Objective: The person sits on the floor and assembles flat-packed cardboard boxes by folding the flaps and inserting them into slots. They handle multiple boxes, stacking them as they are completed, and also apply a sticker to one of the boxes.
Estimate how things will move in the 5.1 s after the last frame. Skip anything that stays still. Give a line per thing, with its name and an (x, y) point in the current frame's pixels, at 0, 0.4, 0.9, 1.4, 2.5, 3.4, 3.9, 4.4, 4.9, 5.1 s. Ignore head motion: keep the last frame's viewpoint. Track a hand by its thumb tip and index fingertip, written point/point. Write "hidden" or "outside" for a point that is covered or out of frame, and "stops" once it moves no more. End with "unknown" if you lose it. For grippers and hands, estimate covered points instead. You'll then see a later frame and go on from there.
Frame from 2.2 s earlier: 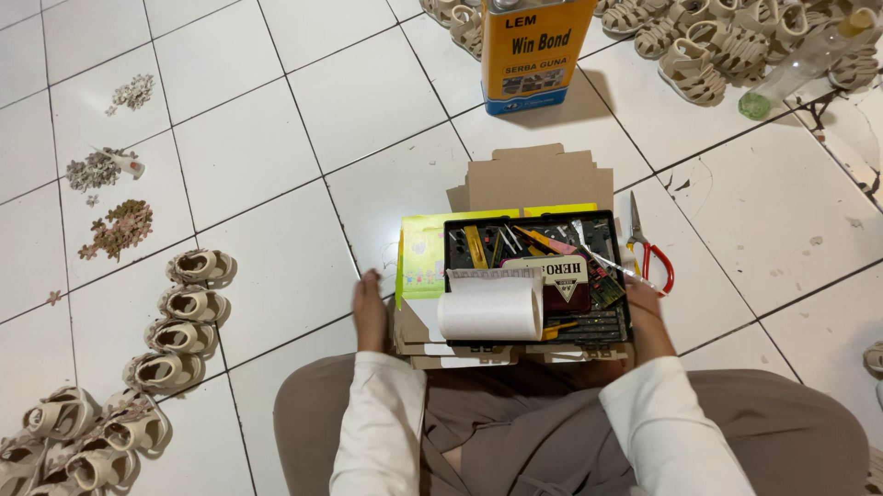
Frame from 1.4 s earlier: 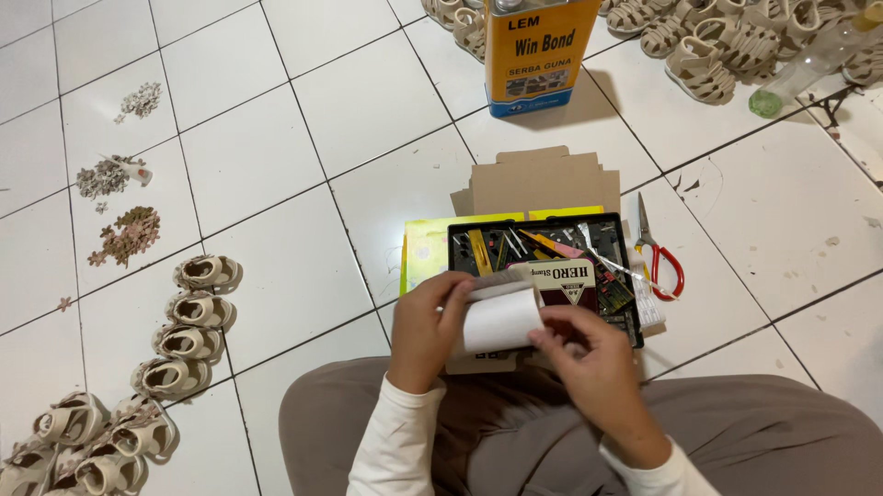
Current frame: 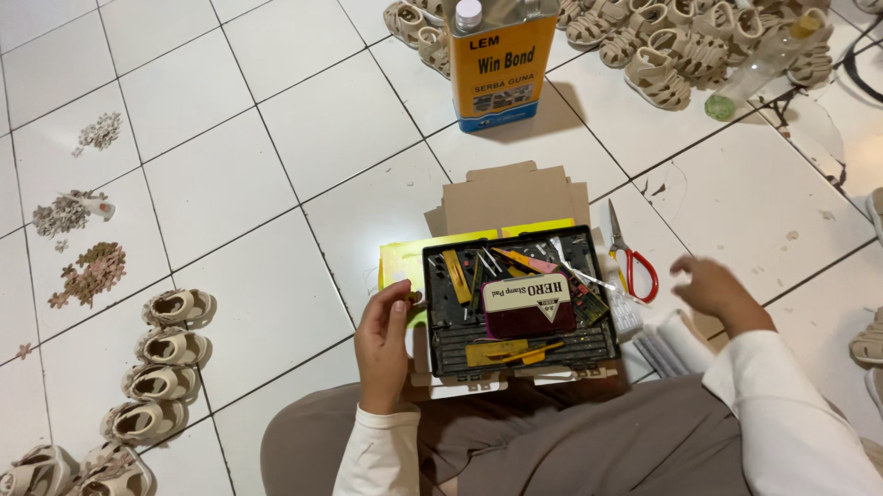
black tool tray: (519, 302) (519, 301) (650, 242) (693, 266) (687, 276) stops
stack of flat cardboard boxes: (490, 282) (490, 282) (490, 282) (490, 282) (482, 280) (487, 285) (466, 248) (458, 195) (456, 219) (456, 219)
left hand: (401, 301)/(409, 285) (430, 315)/(425, 292) (396, 314)/(398, 294) (390, 312)/(377, 283) (379, 291)/(401, 280) (367, 309)/(358, 288) (364, 291)/(392, 282) (369, 219)/(397, 205) (321, 281)/(328, 264) (324, 306)/(328, 288)
right hand: (663, 283)/(664, 270) (605, 300)/(602, 301) (741, 262)/(732, 256) (748, 294)/(738, 301) (571, 244)/(563, 227) (580, 285)/(587, 255) (550, 256)/(554, 238) (536, 195)/(557, 166) (510, 214)/(560, 181) (515, 206)/(561, 185)

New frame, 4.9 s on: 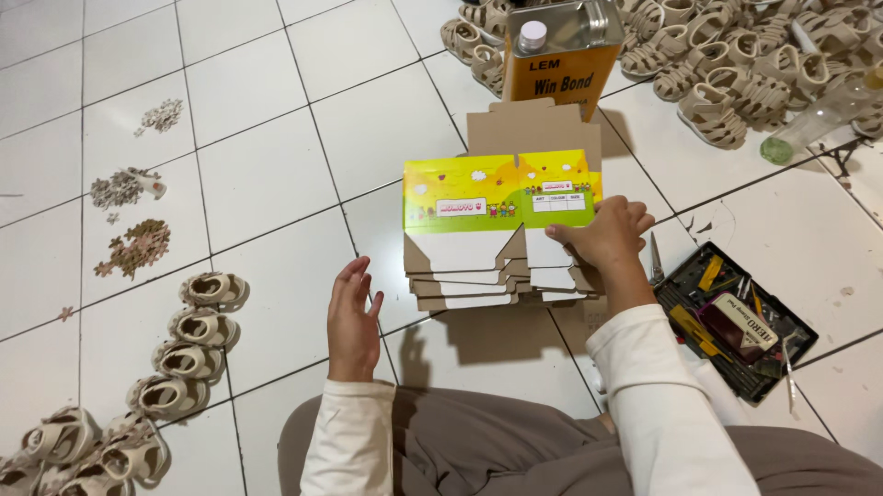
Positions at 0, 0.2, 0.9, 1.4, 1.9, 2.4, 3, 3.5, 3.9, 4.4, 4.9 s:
flat yellow-green box: (504, 197) (500, 193) (387, 288) (407, 292) (406, 297) (406, 294) (374, 299) (381, 292) (378, 288) (378, 288) (368, 290)
flat yellow-green box: hidden hidden (511, 205) (511, 205) (522, 204) (513, 197) (374, 287) (382, 290) (377, 290) (376, 289) hidden
flat yellow-green box: hidden hidden hidden hidden hidden hidden (514, 210) (514, 210) (532, 206) (519, 181) (371, 284)
left hand: (353, 281)/(361, 264) (353, 305)/(358, 287) (407, 318)/(364, 282) (427, 302)/(390, 270) (420, 308)/(381, 262) (423, 306)/(386, 260) (387, 305)/(353, 274) (405, 290)/(391, 266) (393, 284)/(387, 268) (396, 283)/(388, 263) (379, 288)/(390, 274)
right hand: (546, 235)/(601, 208) (552, 227)/(601, 212) (440, 355)/(429, 308) (574, 226)/(621, 191) (577, 230)/(631, 207) (580, 210)/(620, 183) (411, 329)/(395, 270) (558, 228)/(599, 185) (601, 227)/(639, 208) (588, 202)/(599, 176) (400, 318)/(397, 283)

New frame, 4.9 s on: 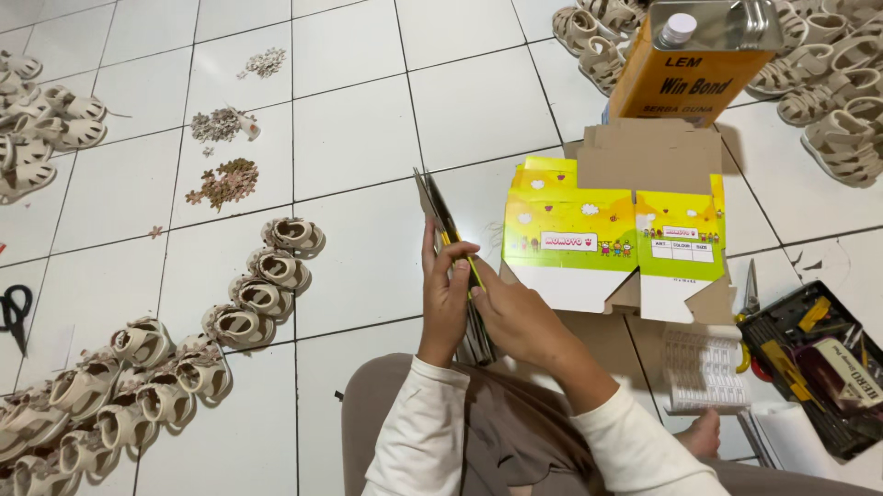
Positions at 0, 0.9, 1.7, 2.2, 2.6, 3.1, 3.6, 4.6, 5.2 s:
flat yellow-green box: (614, 231) (625, 225) (462, 260) hidden hidden hidden hidden hidden hidden
flat yellow-green box: hidden hidden (619, 205) (618, 208) (629, 208) (641, 196) (463, 238) hidden hidden
flat yellow-green box: hidden hidden hidden hidden hidden hidden (614, 208) (611, 211) (641, 205)
left hand: (463, 260)/(476, 249) (471, 258)/(470, 254) (471, 257)/(468, 256) (468, 257)/(468, 256) (460, 259)/(453, 237) (466, 259)/(425, 222) (459, 258)/(436, 220) (467, 258)/(467, 250) (465, 258)/(466, 253)
right hand: (478, 295)/(477, 260) (697, 286)/(751, 264) (528, 298)/(527, 273) (649, 250)/(722, 229) (673, 246)/(729, 226) (717, 224)/(736, 192) (471, 259)/(473, 206) (661, 256)/(733, 223) (705, 251)/(746, 244)

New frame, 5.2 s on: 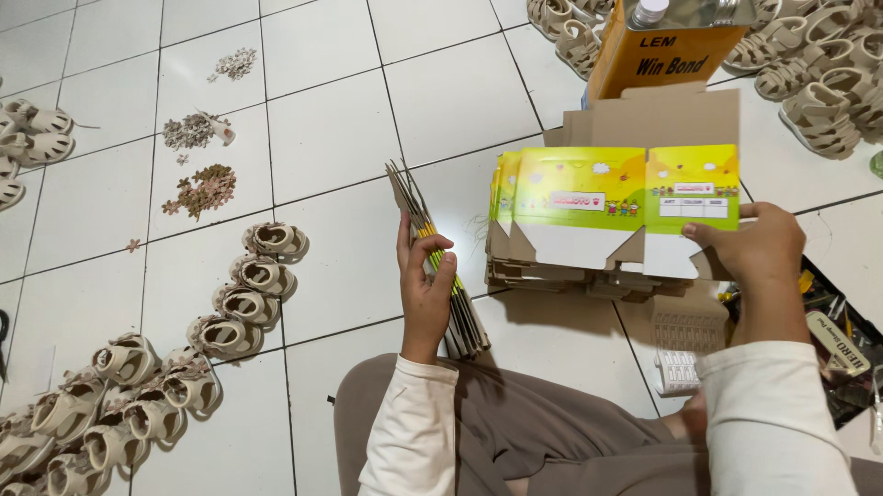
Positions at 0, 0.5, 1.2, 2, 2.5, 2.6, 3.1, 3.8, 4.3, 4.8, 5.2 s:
flat yellow-green box: (435, 254) (435, 255) (432, 255) (432, 250) (422, 242) (425, 240) (426, 240) (424, 225) (432, 226) (431, 228) (422, 229)
flat yellow-green box: (625, 189) (579, 164) (446, 254) hidden hidden hidden hidden hidden hidden hidden hidden
flat yellow-green box: hidden hidden (585, 201) (589, 203) (542, 163) (512, 177) (442, 240) hidden hidden hidden hidden
flat yellow-green box: hidden hidden hidden hidden hidden hidden (580, 201) (585, 202) (592, 202) (569, 170) (440, 211)
left hand: (450, 254)/(451, 249) (448, 256)/(432, 222) (455, 257)/(455, 251) (447, 256)/(451, 252) (438, 239)/(439, 238) (442, 237)/(442, 237) (443, 242)/(451, 241) (444, 224)/(445, 216) (460, 226)/(454, 218) (458, 227)/(455, 218) (445, 223)/(440, 189)
right hand: (690, 232)/(730, 223) (638, 214)/(649, 154) (485, 288)/(475, 270) (603, 245)/(677, 188) (604, 188)/(614, 136) (569, 218)/(579, 153) (436, 300)/(453, 245) (614, 245)/(683, 196) (627, 233)/(716, 189) (632, 170)/(638, 128) (450, 227)/(447, 203)

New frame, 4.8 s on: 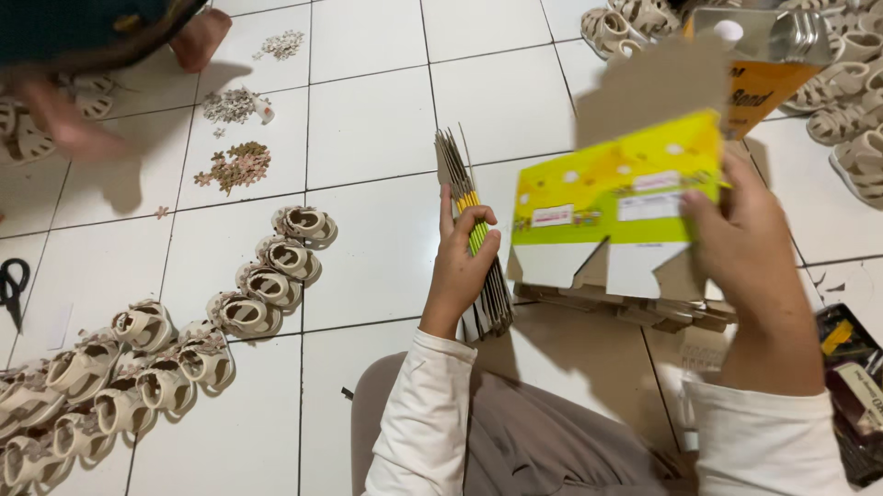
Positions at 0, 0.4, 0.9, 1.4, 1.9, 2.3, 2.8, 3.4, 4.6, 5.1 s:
flat yellow-green box: (618, 190) (481, 216) hidden hidden hidden hidden hidden hidden hidden hidden
flat yellow-green box: hidden (648, 219) (642, 218) (661, 208) (556, 161) (503, 184) (488, 226) hidden hidden hidden
flat yellow-green box: hidden hidden hidden hidden hidden (638, 220) (638, 220) (626, 224) (624, 177) (490, 204)
left hand: (495, 234)/(493, 225) (483, 228)/(482, 194) (489, 231)/(489, 220) (490, 230)/(489, 220) (487, 231)/(489, 217) (486, 230)/(481, 200) (495, 240)/(488, 234) (493, 237)/(488, 234) (493, 238)/(488, 233) (488, 232)/(481, 198)
right hand: (686, 198)/(696, 156) (488, 234)/(486, 209) (660, 260)/(741, 226) (718, 247)/(769, 221) (577, 194)/(574, 148) (504, 215)/(507, 169) (583, 245)/(595, 224) (648, 268)/(730, 212) (680, 189)/(683, 154) (494, 228)/(496, 195)

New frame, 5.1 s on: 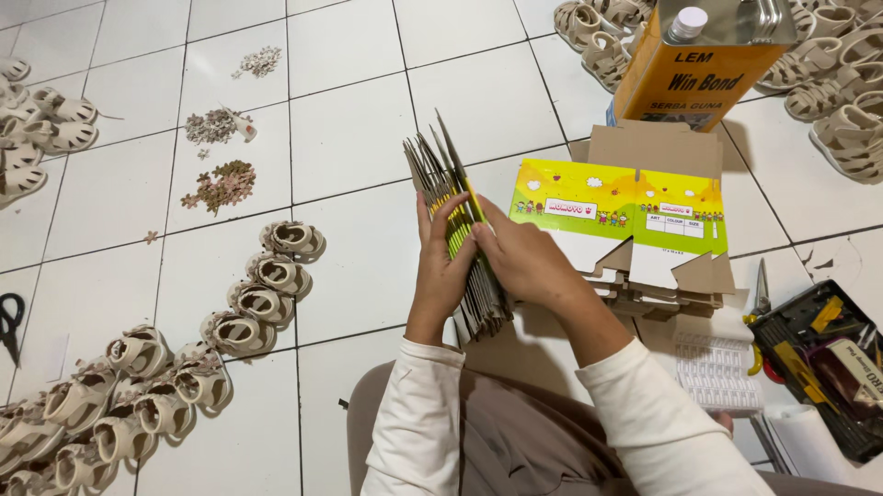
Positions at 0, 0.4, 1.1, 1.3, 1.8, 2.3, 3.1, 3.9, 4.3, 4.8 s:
flat yellow-green box: (618, 207) (618, 207) (619, 210) (630, 208) (579, 171) (470, 230) hidden hidden hidden hidden
flat yellow-green box: hidden hidden hidden hidden hidden (623, 210) (631, 203) (503, 166) (474, 194) (486, 201)
left hand: (472, 234)/(463, 201) (471, 237)/(469, 205) (490, 235)/(483, 230) (491, 236)/(485, 229) (486, 239)/(483, 232) (483, 237)/(483, 215) (488, 240)/(479, 229) (483, 242)/(478, 229) (486, 238)/(476, 191) (482, 239)/(473, 191)
right hand: (477, 229)/(477, 196) (481, 232)/(481, 218) (633, 264)/(697, 217) (657, 257)/(724, 212) (654, 197)/(675, 142) (486, 257)/(484, 218) (689, 235)/(729, 214) (534, 194)/(526, 133) (491, 232)/(493, 195) (504, 231)/(503, 206)

